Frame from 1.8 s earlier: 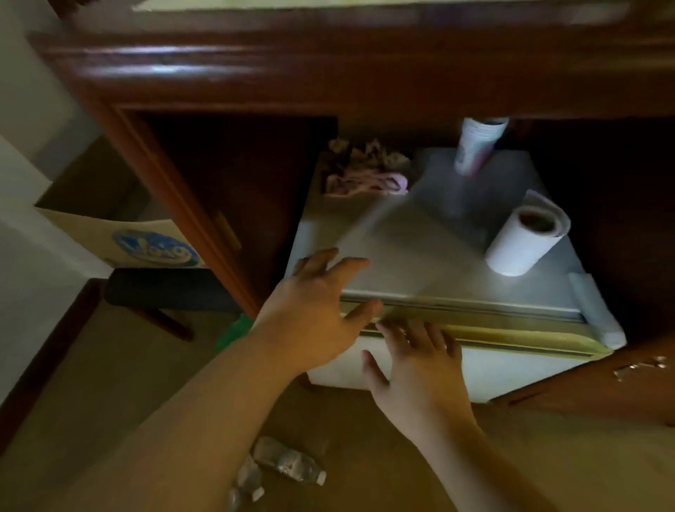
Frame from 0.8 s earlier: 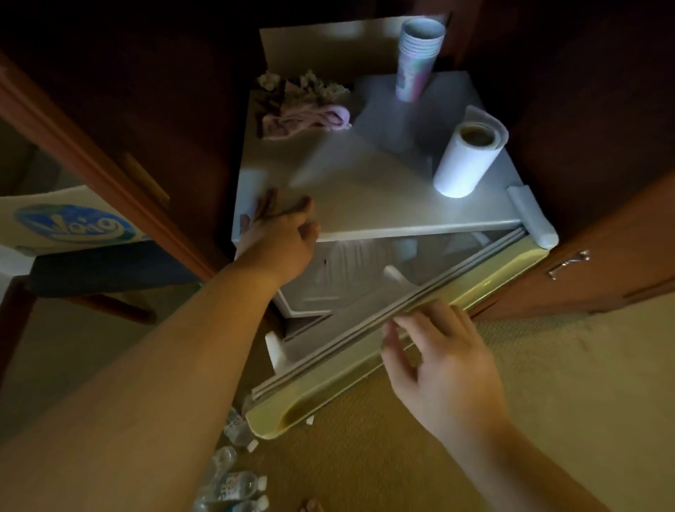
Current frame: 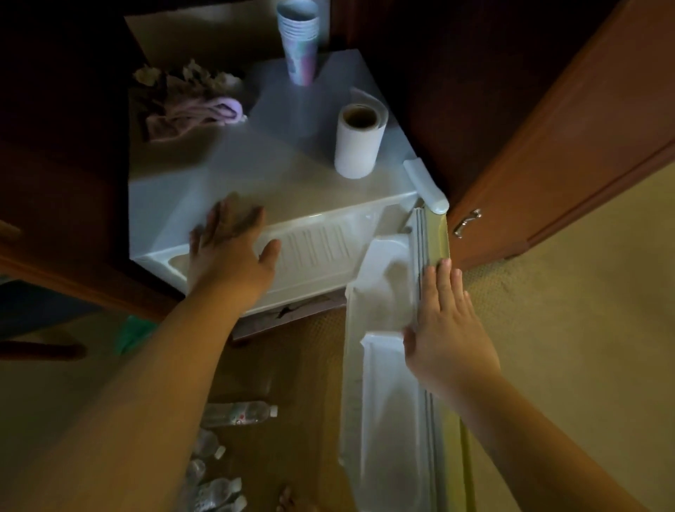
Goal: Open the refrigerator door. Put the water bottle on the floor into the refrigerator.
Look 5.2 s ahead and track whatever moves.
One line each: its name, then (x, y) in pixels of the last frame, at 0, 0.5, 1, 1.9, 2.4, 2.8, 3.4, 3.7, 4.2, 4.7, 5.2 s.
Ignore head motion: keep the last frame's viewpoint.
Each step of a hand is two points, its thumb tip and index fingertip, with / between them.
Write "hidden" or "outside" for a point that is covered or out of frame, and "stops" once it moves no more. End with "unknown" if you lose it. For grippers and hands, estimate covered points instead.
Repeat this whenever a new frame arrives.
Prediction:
mini refrigerator door: (406, 369) (530, 348) (548, 319) (432, 272) stops
water bottle with red and yellow logo label: (238, 413) (238, 413) (238, 413) (238, 413) (238, 413) (238, 413) (227, 413) (227, 406) (258, 317) (305, 241) (332, 222)
water bottle with blue label: hidden hidden hidden outside outside outside outside outside (211, 386) (259, 320) (268, 312)
left hand: (272, 238)/(257, 204) (285, 236)/(260, 205) (284, 241)/(261, 216) (122, 489)/(118, 466) outside outside outside/(216, 509) (187, 503)/(175, 498) (216, 365)/(198, 353) (269, 303)/(252, 287) (276, 291)/(261, 279)
right hand: (407, 319)/(442, 262) (438, 298)/(493, 245) (450, 293)/(499, 231) (222, 430)/(204, 394) (245, 466)/(229, 442) (259, 436)/(250, 413) (256, 412)/(237, 395) (209, 403)/(202, 397) (255, 303)/(250, 294) (301, 226)/(307, 214) (331, 199)/(339, 201)

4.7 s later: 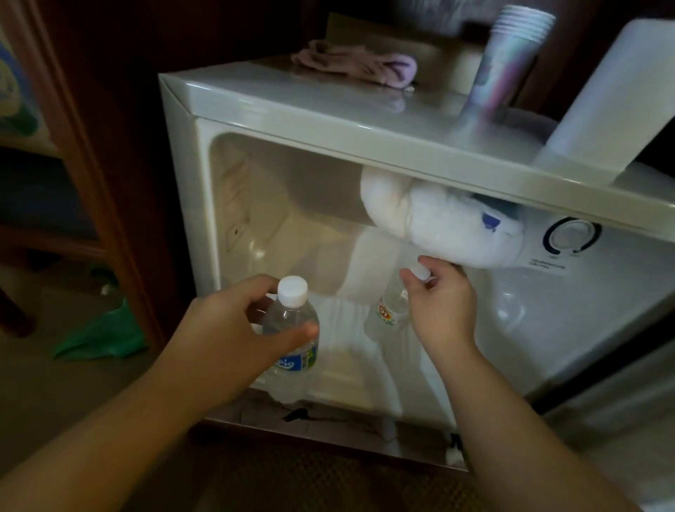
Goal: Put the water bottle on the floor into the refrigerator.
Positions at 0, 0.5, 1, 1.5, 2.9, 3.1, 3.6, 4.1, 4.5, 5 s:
water bottle with red and yellow logo label: (394, 303) (438, 303) (454, 293) (456, 298) stops
water bottle with blue label: (291, 340) (312, 343) (334, 332) (392, 296) (419, 297) (418, 294) (419, 296) (417, 296) (424, 293) (424, 293)
left hand: (316, 339)/(300, 299) (338, 329)/(320, 299) (358, 317)/(339, 289) (415, 285)/(400, 264) (444, 278)/(436, 271) (447, 271)/(434, 266) (449, 283)/(435, 260) (445, 295)/(419, 259) (286, 366)/(277, 359) outside
right hand: (407, 271)/(421, 260) (458, 262)/(467, 271) (445, 290)/(489, 273) (370, 365)/(385, 338) (371, 363)/(387, 337) (371, 363)/(387, 337) (370, 364)/(386, 337) (371, 364)/(387, 338) (324, 368)/(324, 351) outside

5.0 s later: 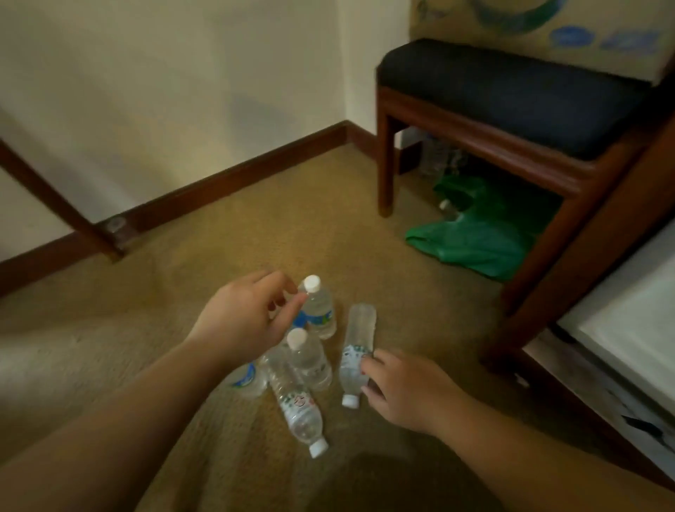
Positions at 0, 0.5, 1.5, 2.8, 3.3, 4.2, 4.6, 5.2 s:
water bottle with white floral label: (356, 352) (360, 347) outside outside outside stops
water bottle with white floral label: (308, 357) (300, 364) (613, 292) outside outside outside outside outside
left hand: (306, 297)/(298, 294) (303, 355)/(314, 325) (612, 246)/(620, 214) outside outside outside outside outside
right hand: (360, 382)/(357, 364) (349, 403)/(342, 380) outside outside outside outside outside outside

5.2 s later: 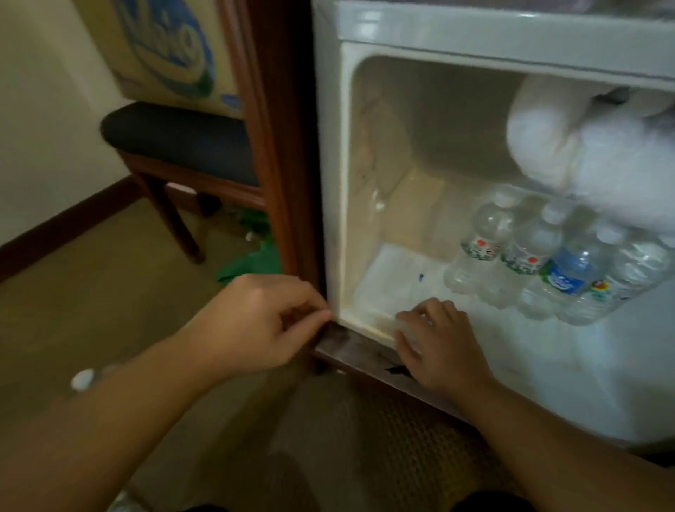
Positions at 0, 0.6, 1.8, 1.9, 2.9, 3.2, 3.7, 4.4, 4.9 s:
ribbed water bottle with white label: hidden outside (384, 332) (424, 304) (434, 239) (441, 227) stops
water bottle with blue label: hidden outside (253, 312) (304, 306) (374, 269) (402, 247) (405, 234) (411, 222) (407, 217)
left hand: (326, 315)/(325, 311) outside (241, 277)/(235, 262) (292, 268)/(289, 248) (382, 223)/(379, 204) (398, 205)/(400, 194) (413, 197)/(419, 187) (396, 209)/(420, 187) (136, 347)/(143, 342)
right hand: (398, 337)/(400, 324) outside/(114, 480) (379, 309)/(378, 291) (418, 276)/(418, 262) (450, 217)/(452, 170) (431, 307)/(428, 290) (419, 337)/(422, 300) (418, 338)/(421, 303) (305, 386)/(309, 365)

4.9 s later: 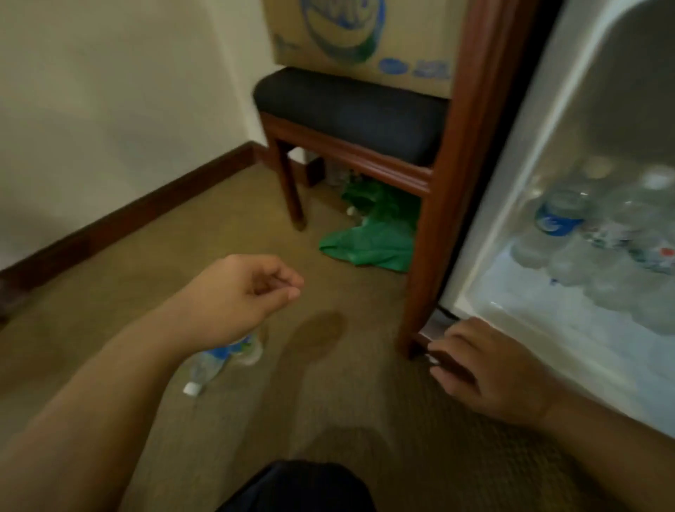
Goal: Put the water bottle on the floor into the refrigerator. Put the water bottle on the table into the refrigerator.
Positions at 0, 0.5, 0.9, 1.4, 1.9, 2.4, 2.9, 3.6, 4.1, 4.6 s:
water bottle with blue and green label: (247, 348) (247, 348) (256, 347) (376, 364) (596, 341) outside outside outside outside outside
water bottle with blue label: (211, 364) (196, 349) (213, 345) (270, 323) (459, 317) outside outside outside outside outside
left hand: (299, 292)/(304, 289) (180, 367)/(174, 360) (199, 382)/(186, 369) (265, 300)/(260, 290) (459, 291)/(454, 267) outside outside outside outside unknown
right hand: (432, 365)/(432, 347) (202, 336)/(196, 294) (257, 344)/(251, 339) (376, 339)/(368, 315) (639, 301)/(644, 277) outside outside outside outside unknown

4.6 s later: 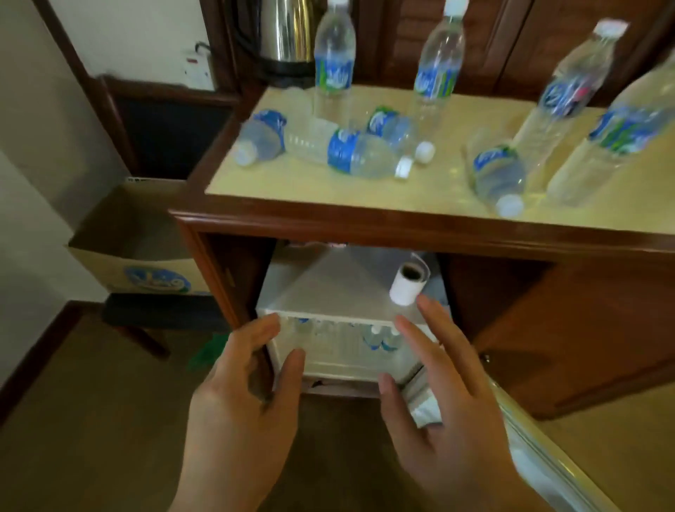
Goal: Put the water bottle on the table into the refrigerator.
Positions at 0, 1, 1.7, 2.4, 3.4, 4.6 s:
water bottle with dark blue label: (267, 131) (267, 131) (239, 147) (279, 420) (314, 362) (339, 337)
water bottle with blue and green label: (346, 150) (346, 150) (362, 167) (356, 421) (348, 343) (349, 342)
left hand: (306, 371)/(288, 328) (268, 131)/(243, 94) (206, 154)/(190, 144) (277, 406)/(278, 379) (316, 352)/(315, 342) (341, 329)/(343, 319)
right hand: (386, 381)/(397, 317) (396, 157)/(404, 114) (404, 197)/(417, 178) (365, 420)/(369, 400) (353, 334)/(355, 329) (365, 336)/(371, 313)

